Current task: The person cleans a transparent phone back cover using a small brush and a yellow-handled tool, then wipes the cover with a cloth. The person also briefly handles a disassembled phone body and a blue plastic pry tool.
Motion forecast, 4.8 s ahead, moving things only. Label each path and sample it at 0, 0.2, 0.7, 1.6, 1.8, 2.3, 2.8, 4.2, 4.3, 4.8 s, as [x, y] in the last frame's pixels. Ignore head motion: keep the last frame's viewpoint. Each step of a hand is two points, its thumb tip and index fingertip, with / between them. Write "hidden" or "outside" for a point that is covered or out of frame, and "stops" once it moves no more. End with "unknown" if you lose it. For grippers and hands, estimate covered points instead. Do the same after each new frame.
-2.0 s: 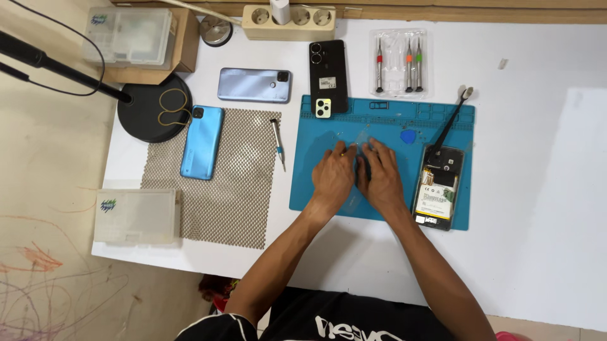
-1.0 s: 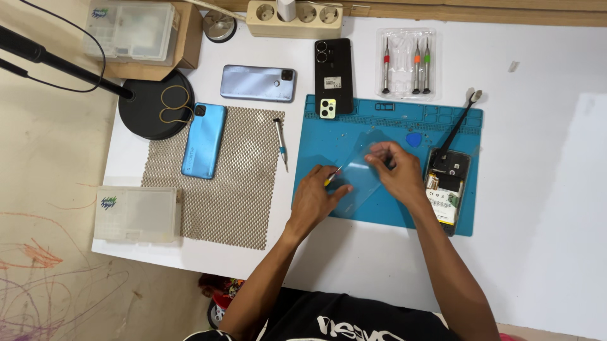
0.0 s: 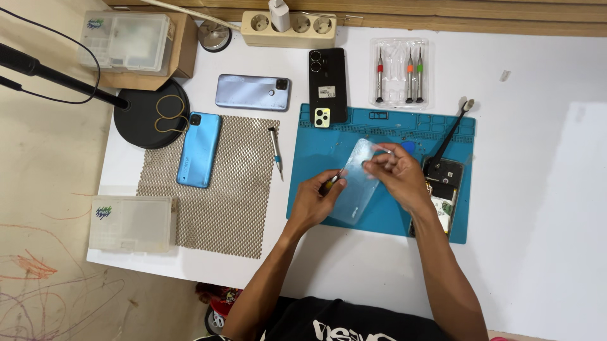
transparent phone back cover: [358, 182] [358, 180] [355, 176] [359, 169] [360, 168] [360, 167] [360, 167] [359, 176] [360, 176] [356, 185]
yellow-handled screwdriver: [331, 183] [331, 183] [339, 179] [352, 174] [352, 171] [351, 172] hidden hidden hidden hidden
left hand: [344, 182]/[345, 174] [342, 182]/[339, 175] [349, 184]/[353, 171] [356, 182]/[357, 165] [357, 183]/[357, 164] [356, 183]/[356, 166] [355, 180]/[357, 167] [353, 176]/[357, 165] [359, 177]/[360, 169] [347, 182]/[348, 175]
right hand: [370, 164]/[372, 148] [378, 151]/[373, 146] [360, 185]/[373, 153] [365, 184]/[374, 150] [366, 184]/[374, 151] [366, 185]/[375, 151] [366, 184]/[374, 151] [364, 177]/[373, 151] [364, 177]/[370, 156] [387, 157]/[392, 169]

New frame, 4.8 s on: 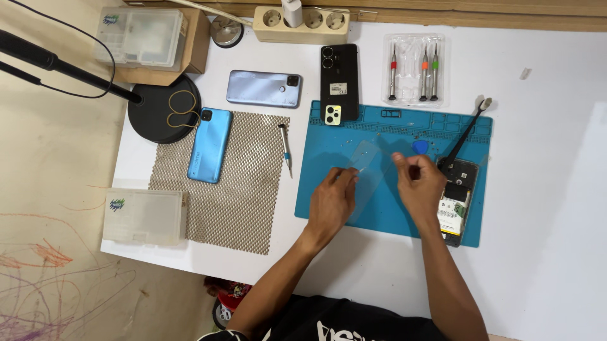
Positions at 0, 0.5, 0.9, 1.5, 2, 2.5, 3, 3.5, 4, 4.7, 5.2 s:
transparent phone back cover: [362, 182] [365, 177] [365, 176] [363, 180] [366, 173] [362, 186] [373, 187] [374, 186] [370, 186] [376, 186] [380, 183]
yellow-handled screwdriver: hidden [351, 171] [352, 166] [346, 173] [351, 166] [345, 168] [367, 170] hidden hidden [322, 162] [322, 162]
black toothbrush: [468, 133] [468, 133] [468, 133] [468, 133] [468, 133] [468, 133] [468, 133] [468, 133] [468, 133] [468, 133] [458, 143]
left hand: [353, 179]/[355, 172] [355, 179]/[363, 163] [356, 175]/[364, 157] [352, 181]/[360, 164] [361, 176]/[362, 157] [362, 171]/[355, 159] [369, 177]/[371, 166] [370, 179]/[381, 167] [357, 177]/[366, 160] [379, 183]/[372, 153] [360, 160]/[372, 138]
right hand: [395, 155]/[400, 167] [373, 175]/[381, 149] [374, 175]/[383, 146] [368, 182]/[383, 150] [369, 183]/[382, 150] [370, 179]/[387, 150] [396, 164]/[395, 149] [393, 167]/[393, 146] [384, 169]/[394, 149] [433, 152]/[444, 134] [459, 163]/[465, 148]

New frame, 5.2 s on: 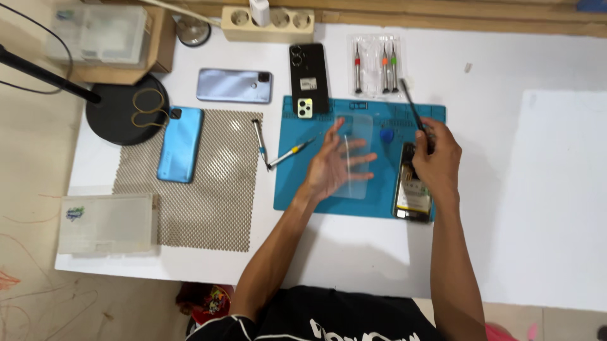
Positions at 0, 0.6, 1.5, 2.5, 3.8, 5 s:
transparent phone back cover: [353, 157] [348, 139] [351, 142] [352, 145] [353, 144] [347, 144]
black toothbrush: [416, 116] [381, 164] [382, 131] [384, 139] [385, 129] [386, 146]
left hand: [334, 134]/[342, 118] [321, 118]/[341, 102] [329, 118]/[344, 102] [355, 135]/[350, 105] [358, 132]/[349, 102] [345, 122]/[348, 112]
right hand: [419, 132]/[422, 119] [391, 170]/[393, 171] [389, 136]/[387, 136] [392, 144]/[392, 145] [392, 137]/[392, 139] [393, 149]/[394, 164]

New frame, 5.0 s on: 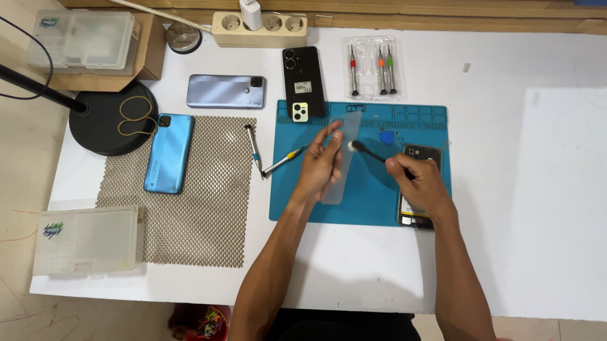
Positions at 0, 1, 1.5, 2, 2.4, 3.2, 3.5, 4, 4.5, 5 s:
transparent phone back cover: [341, 157] [342, 160] [330, 145] [333, 139] [326, 141] [311, 138] [314, 140] [341, 143] [357, 158] [357, 160]
black toothbrush: [381, 158] [373, 151] [335, 199] [355, 165] [350, 173] [347, 178] [348, 174] [372, 153] [373, 147] [376, 147]
left hand: [339, 135]/[341, 125] [343, 134]/[372, 138] [308, 125]/[359, 130] [316, 139]/[340, 110] [304, 136]/[327, 103] [292, 136]/[312, 95] [302, 136]/[317, 98] [345, 141]/[343, 108] [362, 154]/[352, 113] [358, 155]/[350, 115]
right hand: [388, 161]/[390, 177] [378, 157]/[378, 166] [344, 204]/[348, 204] [364, 170]/[371, 183] [357, 177]/[369, 185] [354, 183]/[359, 188] [353, 180]/[364, 190] [377, 161]/[380, 169] [379, 155]/[378, 160] [381, 154]/[379, 156]

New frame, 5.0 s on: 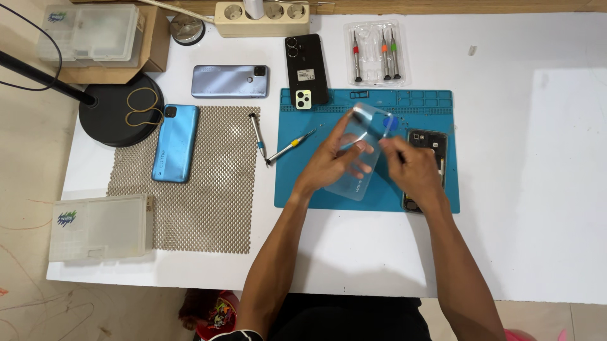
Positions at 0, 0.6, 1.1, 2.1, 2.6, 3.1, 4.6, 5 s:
transparent phone back cover: [360, 152] [361, 148] [338, 130] [335, 128] [349, 141] [358, 138] [307, 120] [329, 115]
black toothbrush: [380, 138] [380, 134] [366, 156] [373, 150] [387, 134] [390, 139] [380, 136] [366, 165]
left hand: [361, 146]/[353, 106] [361, 148]/[350, 111] [326, 117]/[321, 96] [337, 120]/[323, 95] [340, 120]/[344, 109] [356, 133]/[349, 109] [296, 105]/[304, 109] [320, 115]/[321, 100]
right hand: [385, 145]/[383, 147] [385, 141]/[386, 145] [374, 160]/[382, 172] [378, 153]/[380, 163] [391, 138]/[394, 149] [372, 155]/[375, 142] [379, 147]/[377, 154] [357, 162]/[363, 154]

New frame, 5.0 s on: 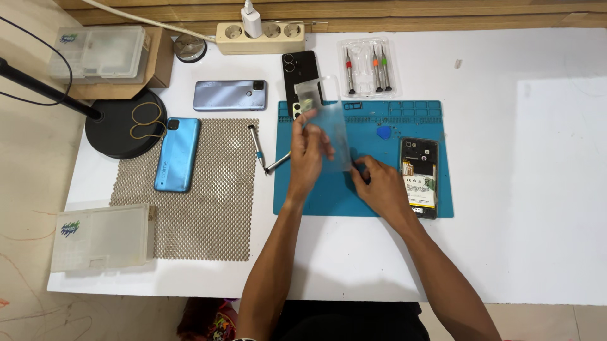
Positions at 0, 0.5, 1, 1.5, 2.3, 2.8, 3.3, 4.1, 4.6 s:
transparent phone back cover: [323, 125] [366, 129] [434, 102] [428, 102] stops
black toothbrush: [358, 168] [366, 178] stops
disassembled phone body: [418, 178] [418, 178] [418, 178] [418, 178] [420, 179] [398, 156] [375, 141] stops
left hand: [316, 126]/[317, 113] [357, 140]/[353, 123] [364, 156]/[372, 143] [362, 156]/[369, 143] [366, 165]/[345, 140] [362, 152]/[354, 135] [377, 164]/[368, 125] [382, 168]/[369, 126] [383, 171]/[373, 128]
right hand: [353, 171]/[358, 163] [372, 151]/[372, 143] [445, 113]/[440, 111] [436, 114]/[444, 110] [392, 178]/[442, 146] [388, 154]/[403, 115] [372, 139]/[381, 101] [379, 145]/[384, 106] [380, 147]/[389, 100]

